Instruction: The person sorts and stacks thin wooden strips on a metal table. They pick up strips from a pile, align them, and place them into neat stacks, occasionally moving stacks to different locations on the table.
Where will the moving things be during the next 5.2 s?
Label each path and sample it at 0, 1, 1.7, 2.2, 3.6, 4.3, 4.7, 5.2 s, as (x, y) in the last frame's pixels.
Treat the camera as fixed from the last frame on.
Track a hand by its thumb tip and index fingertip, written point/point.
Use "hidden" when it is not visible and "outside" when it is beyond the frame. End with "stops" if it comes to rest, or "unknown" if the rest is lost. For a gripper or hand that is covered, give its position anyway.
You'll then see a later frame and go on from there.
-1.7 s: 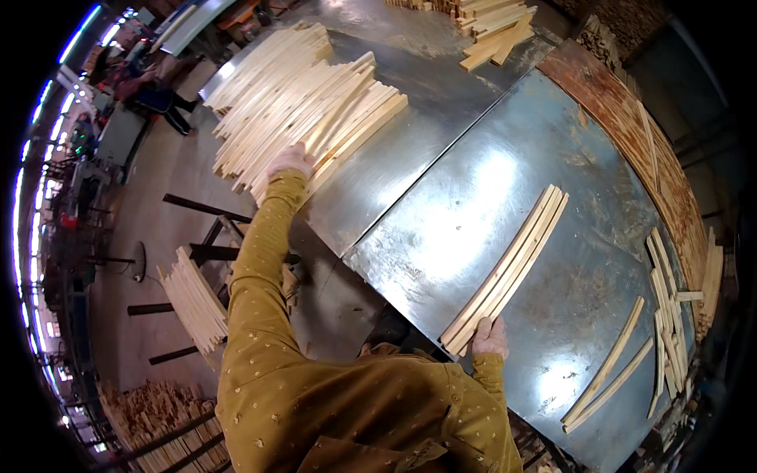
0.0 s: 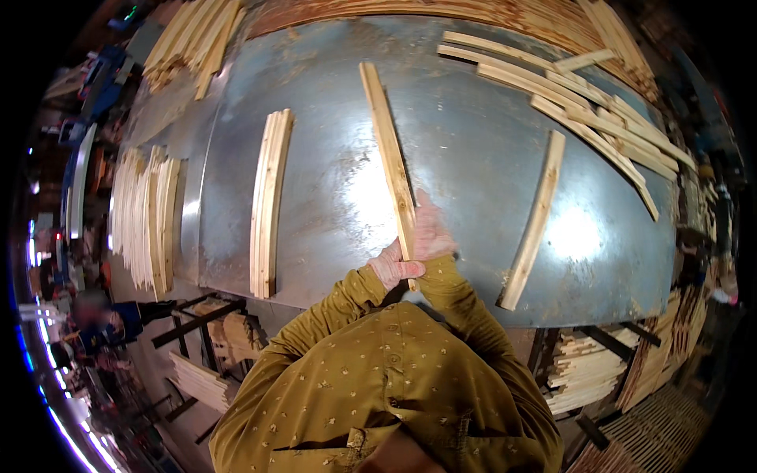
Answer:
knotty wooden strip: (392, 166) (390, 194) (461, 189) (607, 376) hidden hidden hidden hidden
curved wooden strip: (538, 219) (538, 219) (538, 219) (540, 225) (475, 203) (444, 176) (417, 224) (518, 177)
knotty wooden strip: hidden hidden hidden hidden hidden hidden (602, 138) (552, 152)
left hand: (423, 269)/(424, 226) (358, 222)/(371, 242) (443, 166)/(462, 184) (508, 232)/(490, 197) (446, 237)/(444, 233) (436, 229)/(428, 224) (412, 273)/(406, 264) (454, 180)/(495, 174)
right hand: (415, 211)/(437, 192) (398, 255)/(396, 250) (453, 319)/(494, 300) (576, 377)/(580, 383) (600, 142)/(609, 125) (534, 112)/(545, 107) (569, 169)/(591, 155) (569, 185)/(546, 163)

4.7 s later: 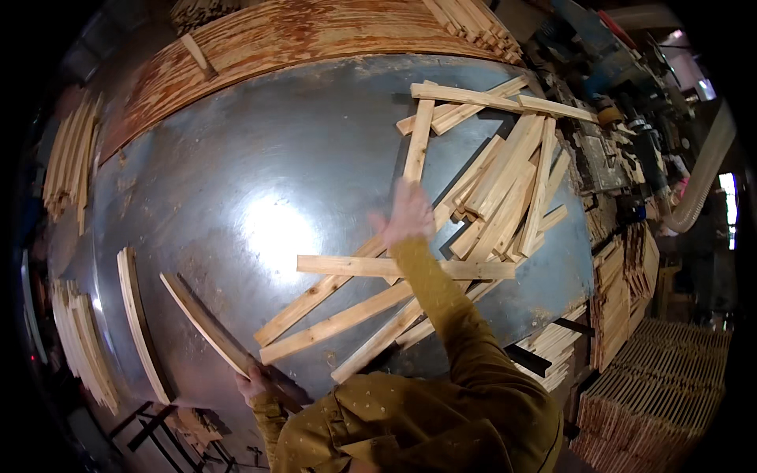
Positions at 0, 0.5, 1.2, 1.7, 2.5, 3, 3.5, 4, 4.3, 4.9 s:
curved wooden strip: (219, 337) (262, 277) (223, 287) (224, 265) (271, 249) (279, 255) (297, 277) (290, 364) (224, 321) (114, 343)
knotty wooden strip: (416, 154) (312, 226) (264, 309) (261, 280) (527, 372) (536, 353) hidden hidden hidden hidden
thin wooden strip: hidden hidden (337, 200) (324, 210) (324, 210) (324, 210) (324, 210) (352, 221) (302, 240) (243, 270)
left hand: (252, 365)/(247, 357) (239, 284)/(276, 262) (252, 314)/(276, 306) (254, 297)/(246, 282) (284, 257)/(264, 247) (285, 271)/(266, 268) (310, 282)/(285, 278) (272, 368)/(312, 358) (248, 336)/(261, 323) (148, 384)/(142, 379)
right hand: (376, 214)/(404, 183) (340, 259)/(316, 237) (344, 253)/(356, 219) (273, 351)/(282, 316) (502, 386)/(500, 389) (510, 364)/(512, 368) (540, 371)/(541, 370) (390, 295)/(403, 261) (328, 322)/(340, 292) (328, 323)/(305, 279)

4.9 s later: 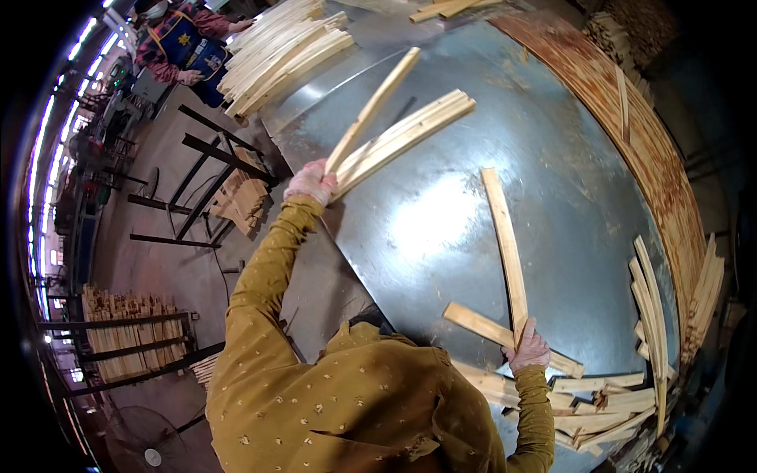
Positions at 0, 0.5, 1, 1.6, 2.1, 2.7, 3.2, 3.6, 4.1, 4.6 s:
curved wooden strip: (365, 116) (333, 108) (333, 108) (345, 106) (290, 52) hidden hidden hidden hidden hidden
thin wooden strip: (509, 251) (546, 148) (461, 171) (404, 160) hidden hidden hidden hidden hidden hidden
thin wooden strip: (509, 338) (511, 255) (500, 193) (430, 179) hidden hidden hidden hidden hidden hidden
orange-brown wooden strip: hidden hidden hidden hidden (589, 231) (589, 231) (609, 302) (547, 312) (555, 248) (566, 229)
pale wooden strip: hidden hidden hidden hidden hidden hidden (658, 317) (658, 317) (624, 273) (583, 248)
left hand: (333, 176)/(330, 163) (359, 152)/(350, 131) (401, 216)/(397, 206) (316, 162)/(308, 157) (257, 90)/(253, 89) (361, 143)/(367, 137) (548, 278)/(561, 250) (450, 310)/(460, 292) (505, 272)/(508, 286) (528, 282)/(516, 267)
right hand: (504, 351)/(535, 318) (535, 189)/(517, 195) (443, 222)/(440, 230) (362, 206)/(387, 202) (380, 211)/(401, 198) (411, 208)/(420, 192) (509, 376)/(524, 400) (514, 335)/(529, 324) (569, 274)/(554, 279) (643, 325)/(670, 301)

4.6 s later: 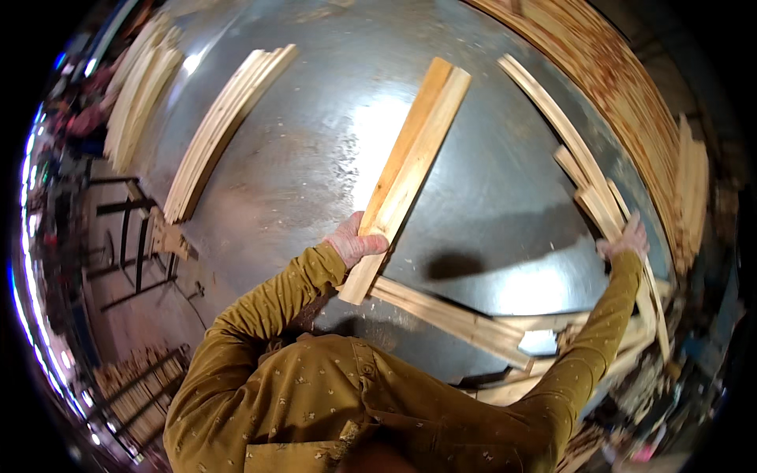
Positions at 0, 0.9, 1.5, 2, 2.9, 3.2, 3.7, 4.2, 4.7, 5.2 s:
orange-brown wooden strip: (400, 157) (243, 125) (213, 148) hidden hidden hidden hidden hidden hidden hidden
pale wooden strip: (408, 183) (249, 126) (220, 153) hidden hidden hidden hidden hidden hidden hidden
long curved wooden strip: (568, 132) (503, 127) (367, 129) (273, 123) (253, 133) (253, 133) (253, 133) hidden hidden hidden
curved wooden strip: hidden (541, 247) (360, 256) (362, 208) (210, 87) (192, 104) stops
thin wooden strip: hidden hidden (484, 238) (484, 238) (499, 209) (438, 127) (340, 194) (261, 137) hidden hidden
knotty wooden strip: hidden hidden (507, 240) (507, 240) (520, 214) (465, 145) (357, 215) (314, 192) (250, 157) hidden
thin wooden strip: (447, 310) (447, 310) (447, 310) (447, 310) (447, 310) (447, 310) (447, 310) (447, 310) (435, 301) (468, 196)
thin wooden strip: (444, 324) (444, 324) (444, 324) (444, 324) (444, 324) (444, 324) (444, 324) (444, 324) (436, 318) (462, 220)
left hand: (386, 238)/(382, 217) (218, 192)/(208, 167) (315, 182)/(336, 188) (218, 216)/(204, 199) (171, 145)/(167, 142) (184, 137)/(171, 123) (328, 237)/(347, 233) (234, 203)/(225, 194) (174, 169)/(170, 164) (358, 312)/(367, 251)
right hand: (606, 246)/(639, 209) (520, 253)/(563, 224) (342, 237)/(339, 215) (346, 202)/(350, 194) (504, 247)/(540, 206) (441, 177)/(474, 167) (347, 211)/(348, 197) (286, 192)/(329, 177) (331, 290)/(350, 239) (442, 272)/(448, 201)

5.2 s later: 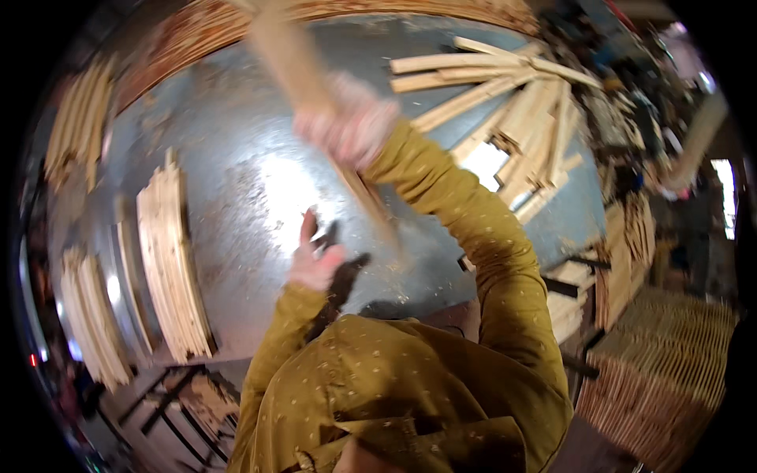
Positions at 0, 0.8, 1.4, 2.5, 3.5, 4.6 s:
bundle of wooden strips: (168, 260) (168, 260) (201, 251) (156, 175) (211, 254) (207, 250)
curved wooden strip: (129, 278) (129, 278) (129, 278) (129, 278) (129, 278) (144, 272)
thin wooden strip: (325, 124) (198, 232) hidden hidden hidden hidden
thin wooden strip: (334, 136) (290, 195) (214, 222) hidden hidden hidden
left hand: (341, 252)/(310, 216) (239, 277)/(222, 275) (186, 284)/(184, 282) (97, 178)/(105, 158) (205, 283)/(196, 271) (161, 301)/(148, 296)
right hand: (328, 146)/(299, 121) (286, 162)/(283, 180) (209, 208)/(229, 187) (154, 112)/(175, 76) (245, 263)/(256, 219) (244, 266)/(249, 223)

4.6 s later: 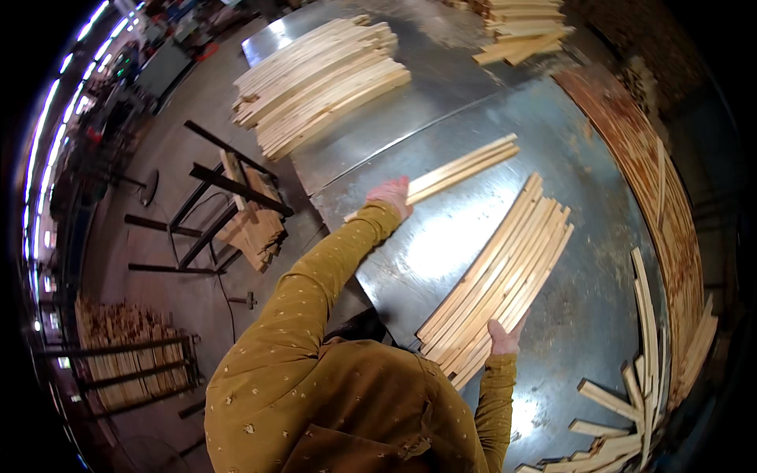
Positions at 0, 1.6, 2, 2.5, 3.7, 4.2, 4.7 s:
bundle of wooden strips: (499, 278) (339, 146) (346, 142) (344, 124) stops
curved wooden strip: (438, 180) (287, 68) hidden hidden hidden hidden hidden
pair of wooden strips: hidden hidden hidden hidden (540, 321) (537, 300) (541, 243)
pair of wooden strips: hidden hidden hidden (639, 277) (610, 295) (582, 319) (548, 289)
left hand: (409, 209)/(403, 183) (266, 93)/(259, 81) (282, 95)/(278, 74) (353, 204)/(364, 183) (532, 337)/(515, 329) (527, 326)/(514, 301) (505, 306)/(501, 286)
right hand: (491, 322)/(524, 307) (347, 179)/(384, 173) (340, 181)/(384, 182) (523, 318)/(542, 323) (593, 310)/(603, 305) (547, 356)/(538, 348) (505, 374)/(524, 351)

